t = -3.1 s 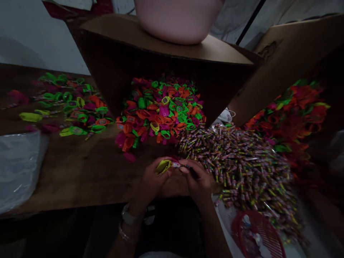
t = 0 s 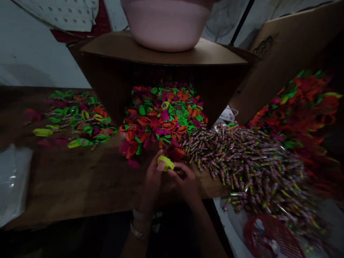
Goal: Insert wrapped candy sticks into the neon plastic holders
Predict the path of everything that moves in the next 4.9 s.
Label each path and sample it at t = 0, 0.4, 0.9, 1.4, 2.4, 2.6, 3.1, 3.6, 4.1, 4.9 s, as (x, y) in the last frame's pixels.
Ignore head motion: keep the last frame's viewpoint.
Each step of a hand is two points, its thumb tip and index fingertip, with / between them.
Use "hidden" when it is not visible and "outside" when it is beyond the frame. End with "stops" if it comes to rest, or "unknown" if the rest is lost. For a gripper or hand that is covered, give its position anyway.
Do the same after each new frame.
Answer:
yellow plastic holder: (166, 162) (166, 171) (173, 183) (170, 177) (138, 145) hidden hidden hidden hidden hidden
green plastic holder: (165, 142) (165, 142) (165, 142) (165, 142) (165, 142) (165, 142) (165, 141) (167, 169) stops
left hand: (163, 161)/(162, 150) (163, 162)/(168, 160) (175, 177)/(176, 175) (175, 177)/(176, 172) (134, 153)/(144, 151) (114, 140)/(129, 136) (169, 145)/(167, 141) (176, 168)/(169, 159) (170, 165)/(174, 160) (177, 172)/(176, 169)
right hand: (170, 170)/(170, 166) (190, 166)/(188, 162) (190, 164)/(193, 163) (186, 165)/(191, 163) (197, 165)/(201, 154) (202, 167)/(205, 158) (196, 156)/(196, 152) (187, 153)/(188, 152) (190, 162)/(189, 153) (186, 167)/(185, 163)

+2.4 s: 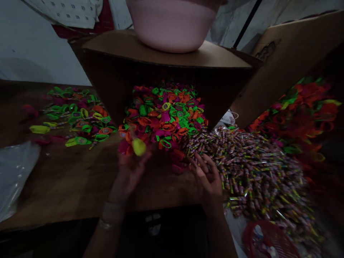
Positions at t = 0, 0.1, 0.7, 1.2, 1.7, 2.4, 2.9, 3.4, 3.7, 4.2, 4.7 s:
green plastic holder: (165, 144) (165, 144) (166, 144) (169, 174) (170, 178) (169, 175) (158, 174) hidden hidden hidden hidden
wrapped candy stick: hidden hidden hidden hidden (187, 170) (183, 172) (167, 163) hidden hidden hidden hidden
orange plastic holder: hidden hidden hidden hidden hidden hidden (161, 145) (161, 145) (161, 145) (163, 168) (160, 173)
left hand: (134, 155)/(145, 153) (114, 141)/(129, 137) (169, 147)/(168, 143) (177, 172)/(170, 162) (171, 168)/(174, 163) (177, 176)/(177, 173) (160, 166)/(156, 163) (160, 146)/(159, 147) (165, 149)/(162, 151) (170, 172)/(165, 162) (171, 174)/(171, 168)
right hand: (198, 169)/(202, 158) (203, 171)/(206, 162) (196, 159)/(196, 155) (188, 156)/(188, 155) (192, 167)/(190, 157) (187, 170)/(186, 167) (183, 174)/(184, 164) (203, 171)/(201, 166) (197, 164)/(196, 164) (189, 161)/(188, 160) (179, 170)/(176, 168)

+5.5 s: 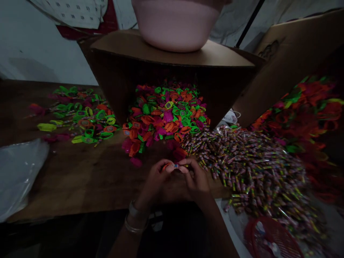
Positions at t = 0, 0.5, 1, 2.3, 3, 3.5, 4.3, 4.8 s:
orange plastic holder: (166, 168) (89, 140) (56, 156) stops
wrapped candy stick: (180, 166) (100, 147) (71, 157) stops
orange plastic holder: (181, 153) (181, 153) (184, 150) (163, 177) (168, 178) hidden hidden hidden
wrapped candy stick: hidden hidden hidden (178, 171) (184, 176) hidden hidden hidden
magenta plastic holder: hidden hidden hidden (173, 146) (173, 146) (173, 146) (169, 161) (167, 175)
left hand: (175, 168)/(175, 167) (124, 137)/(141, 139) (184, 152)/(186, 150) (163, 161)/(169, 170) (177, 176)/(176, 182) (88, 138)/(109, 133) (169, 160)/(164, 157) (176, 179)/(174, 174)
right hand: (182, 167)/(180, 165) (200, 168)/(200, 157) (192, 154)/(191, 148) (182, 173)/(179, 168) (189, 176)/(179, 174) (197, 169)/(202, 154) (183, 140)/(181, 140) (183, 169)/(179, 168)

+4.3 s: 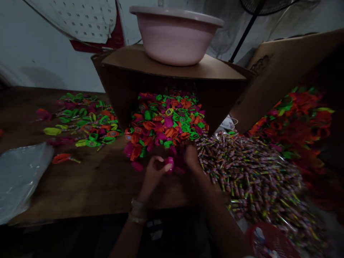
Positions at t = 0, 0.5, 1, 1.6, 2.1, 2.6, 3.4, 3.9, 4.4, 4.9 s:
magenta plastic holder: (169, 164) (167, 177) (171, 180) (171, 176) hidden hidden hidden hidden hidden hidden
magenta plastic holder: hidden hidden hidden hidden hidden hidden (163, 173) (165, 173) (159, 179) hidden
left hand: (170, 163)/(165, 161) (176, 182)/(174, 177) (181, 186)/(179, 181) (180, 183)/(176, 172) (118, 136)/(134, 136) (173, 154)/(173, 153) (176, 178)/(170, 175) (176, 173)/(172, 178) (168, 179)/(164, 169) (172, 145)/(175, 142)
right hand: (182, 145)/(181, 145) (183, 172)/(179, 171) (184, 175)/(180, 175) (184, 172)/(178, 172) (198, 176)/(196, 168) (191, 156)/(184, 150) (181, 169)/(176, 167) (182, 170)/(177, 170) (179, 173)/(174, 168) (195, 168)/(191, 163)

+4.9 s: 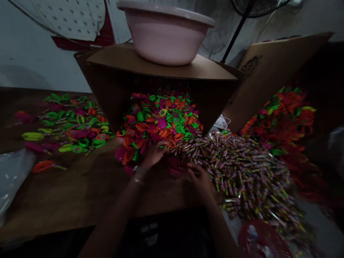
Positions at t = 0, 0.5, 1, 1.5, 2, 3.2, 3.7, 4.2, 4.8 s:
orange plastic holder: hidden (170, 150) (166, 167) (166, 178) (166, 175) hidden hidden hidden hidden
orange plastic holder: hidden hidden hidden hidden hidden hidden (163, 178) (157, 177) (154, 179)
left hand: (166, 147)/(169, 144) (170, 152)/(172, 150) (166, 167)/(164, 162) (179, 187)/(175, 176) (175, 175)/(174, 178) unknown
right hand: (189, 169)/(185, 165) (185, 152)/(179, 149) (182, 172)/(180, 170) (184, 173)/(180, 171) (180, 175)/(175, 176) (196, 183)/(193, 173) (190, 154)/(190, 153) (167, 182)/(167, 179) (176, 179)/(174, 175)

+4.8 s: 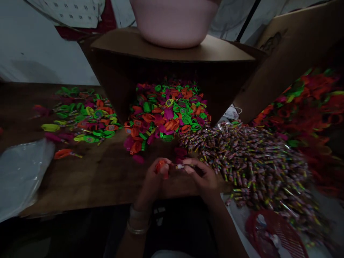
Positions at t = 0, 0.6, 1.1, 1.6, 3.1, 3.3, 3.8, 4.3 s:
orange plastic holder: (162, 168) (170, 168) (171, 172) (170, 173) hidden hidden hidden hidden
green plastic holder: (167, 138) (167, 138) (167, 138) (167, 138) (170, 142) (173, 149) (169, 161) (178, 160)
left hand: (169, 165)/(169, 163) (172, 165)/(170, 159) (177, 174)/(177, 168) (179, 170)/(177, 172) (170, 142)/(169, 140) (172, 147)/(171, 143) (169, 158)/(167, 149) (176, 164)/(175, 158)
right hand: (184, 168)/(182, 164) (183, 164)/(185, 163) (188, 166)/(188, 163) (185, 169)/(185, 169) (194, 152)/(196, 159) (188, 146)/(188, 146) (185, 147)/(184, 148) (184, 162)/(183, 162)

